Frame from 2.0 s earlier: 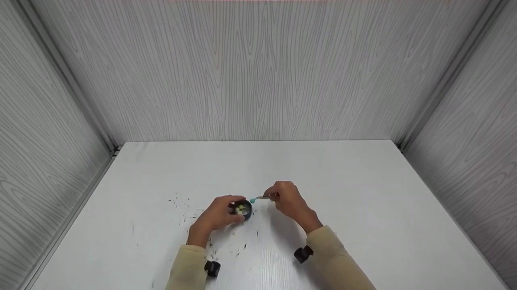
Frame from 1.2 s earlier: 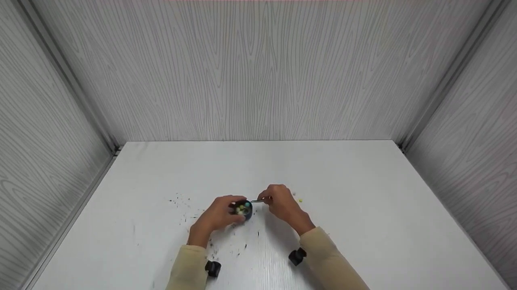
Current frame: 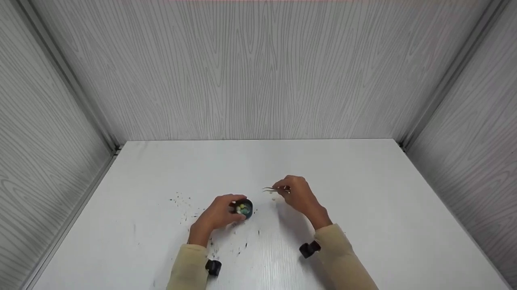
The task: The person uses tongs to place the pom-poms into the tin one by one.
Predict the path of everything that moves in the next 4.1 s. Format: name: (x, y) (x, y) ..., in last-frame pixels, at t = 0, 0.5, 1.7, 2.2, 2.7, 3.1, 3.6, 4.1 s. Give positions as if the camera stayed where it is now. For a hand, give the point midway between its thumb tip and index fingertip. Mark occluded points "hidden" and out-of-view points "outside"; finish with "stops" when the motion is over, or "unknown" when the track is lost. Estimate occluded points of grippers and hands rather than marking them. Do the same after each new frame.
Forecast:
metal tweezers: (275, 189) (287, 186) (301, 192) stops
right hand: (272, 186) (283, 184) (298, 188) stops

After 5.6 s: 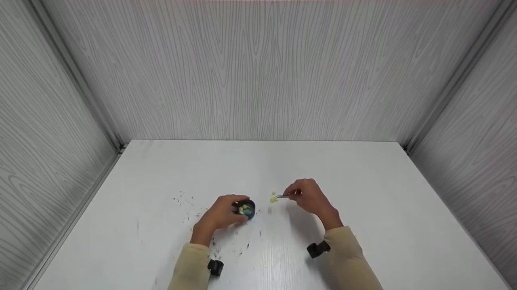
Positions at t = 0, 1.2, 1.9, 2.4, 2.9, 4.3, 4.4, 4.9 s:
metal tweezers: (286, 195) (263, 199) (259, 201) (260, 198) (280, 187) (287, 196) stops
yellow pom-pom: (273, 200) (251, 205) (248, 207) hidden hidden hidden hidden hidden
right hand: (283, 192) (262, 195) (256, 196) (258, 194) (278, 184) (285, 192) stops

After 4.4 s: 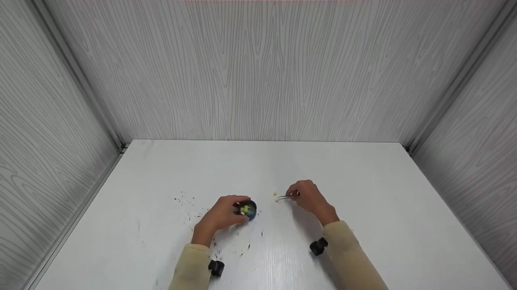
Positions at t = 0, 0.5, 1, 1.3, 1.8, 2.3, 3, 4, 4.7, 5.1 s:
metal tweezers: (288, 197) (288, 196) (287, 193) (284, 193) (276, 195) (267, 197) (262, 201) (273, 194) (284, 192) (294, 191)
white pom-pom: (277, 200) (276, 200) (275, 198) (271, 196) (264, 199) (256, 202) (252, 205) hidden hidden hidden
right hand: (286, 192) (286, 191) (285, 190) (282, 189) (274, 190) (266, 192) (260, 196) (269, 190) (282, 188) (291, 188)

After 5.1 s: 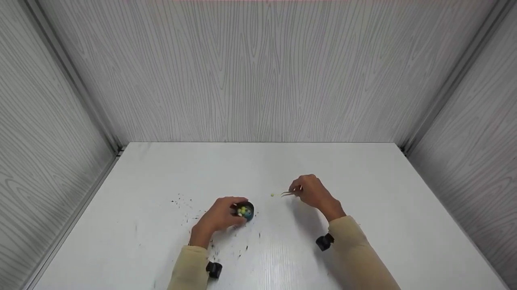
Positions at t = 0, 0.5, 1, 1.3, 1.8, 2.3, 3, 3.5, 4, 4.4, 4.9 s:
metal tweezers: (292, 192) (299, 191) (304, 191) (305, 191) (306, 192) (306, 191) (302, 189) (295, 189) (289, 192) (282, 193) (273, 195)
white pom-pom: hidden (297, 196) (297, 196) (297, 196) (297, 196) (297, 195) (291, 193) (285, 193) (278, 196) (272, 196) (262, 200)
right hand: (289, 189) (296, 187) (301, 187) (303, 187) (305, 188) (305, 187) (300, 185) (292, 186) (286, 188) (280, 189) (271, 191)

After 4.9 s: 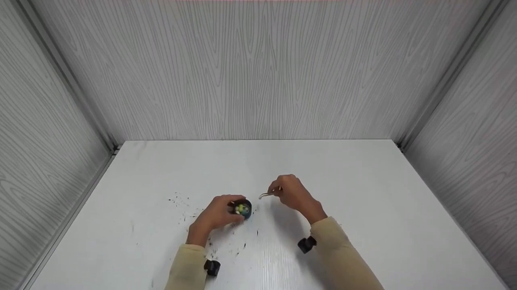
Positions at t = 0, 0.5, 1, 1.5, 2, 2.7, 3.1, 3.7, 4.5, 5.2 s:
metal tweezers: (271, 193) (262, 197) (258, 199) (257, 200) (264, 195) (297, 191) (306, 193) (310, 195) stops
white pom-pom: (260, 197) (252, 202) (248, 204) hidden hidden hidden hidden hidden hidden hidden
right hand: (269, 188) (261, 192) (256, 194) (254, 195) (262, 191) (294, 187) (303, 189) (307, 191) stops

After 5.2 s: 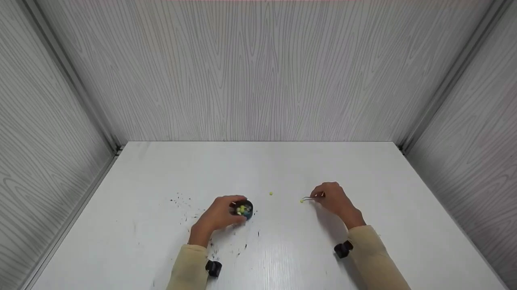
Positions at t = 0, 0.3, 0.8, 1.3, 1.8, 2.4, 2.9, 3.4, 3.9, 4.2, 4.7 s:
metal tweezers: (312, 197) (313, 197) (306, 195) (289, 194) (272, 196) (260, 198) (263, 195) (281, 186) (281, 189) stops
yellow pom-pom: (302, 201) (302, 201) (296, 198) (278, 198) (261, 200) (249, 203) hidden hidden hidden hidden hidden
right hand: (310, 194) (310, 193) (304, 191) (285, 190) (269, 192) (257, 193) (260, 190) (277, 183) stops

